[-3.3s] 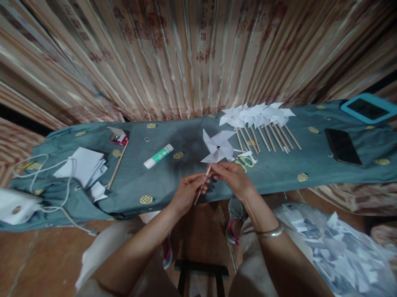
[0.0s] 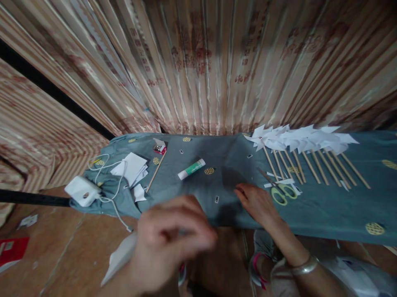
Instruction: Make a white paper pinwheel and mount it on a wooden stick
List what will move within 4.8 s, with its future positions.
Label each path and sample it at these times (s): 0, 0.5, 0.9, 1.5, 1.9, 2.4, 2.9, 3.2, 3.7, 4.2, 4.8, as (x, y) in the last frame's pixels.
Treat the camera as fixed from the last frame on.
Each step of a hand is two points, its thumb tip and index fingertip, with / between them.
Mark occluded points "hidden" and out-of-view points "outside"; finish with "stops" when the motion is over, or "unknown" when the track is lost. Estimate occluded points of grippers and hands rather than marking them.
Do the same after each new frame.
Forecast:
white paper square: (131, 167) (131, 167) (135, 164) (131, 164) (134, 166) (234, 202) (231, 194) (227, 194) (226, 191) stops
right hand: (237, 190)/(235, 190) (240, 191)/(237, 190) (239, 192)/(237, 190) (239, 192)/(237, 190) (240, 192)/(237, 190) (261, 194)/(255, 190) (241, 206)/(237, 206) (236, 194)/(234, 196) (236, 191)/(235, 194) (236, 189)/(235, 193) (232, 192)/(235, 188)

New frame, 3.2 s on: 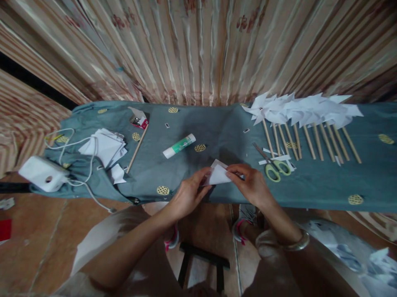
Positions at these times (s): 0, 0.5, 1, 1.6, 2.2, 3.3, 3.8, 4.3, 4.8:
left hand: (210, 186)/(212, 172) (215, 198)/(223, 181) (218, 202)/(221, 181) (217, 202)/(221, 181) (216, 202)/(220, 181) (209, 192)/(215, 177) (220, 190)/(230, 172) (222, 193)/(229, 173) (222, 195)/(230, 173)
right hand: (228, 173)/(225, 174) (228, 169)/(226, 172) (228, 167)/(226, 171) (224, 171)/(227, 166) (224, 177)/(229, 166) (238, 176)/(227, 166) (306, 159)/(298, 155) outside outside

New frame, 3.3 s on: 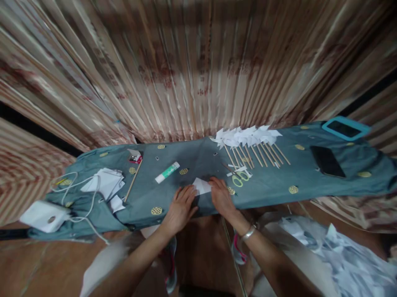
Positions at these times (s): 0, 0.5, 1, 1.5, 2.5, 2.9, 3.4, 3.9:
black smartphone: (328, 161) (328, 161) (322, 159) (319, 160) (222, 178) (212, 168) (212, 180) (211, 181)
left hand: (195, 206)/(198, 193) (205, 204)/(208, 186) (207, 206)/(209, 188) (207, 208)/(209, 188) (209, 181)/(217, 173) (198, 157)/(210, 161) (198, 165)/(215, 174) (196, 167)/(212, 174)
right hand: (214, 188)/(207, 183) (253, 168)/(251, 166) (311, 159)/(329, 162) (311, 161)/(333, 164) (222, 197)/(235, 178) (223, 174)/(219, 167) (215, 201)/(212, 183) (210, 199)/(210, 184)

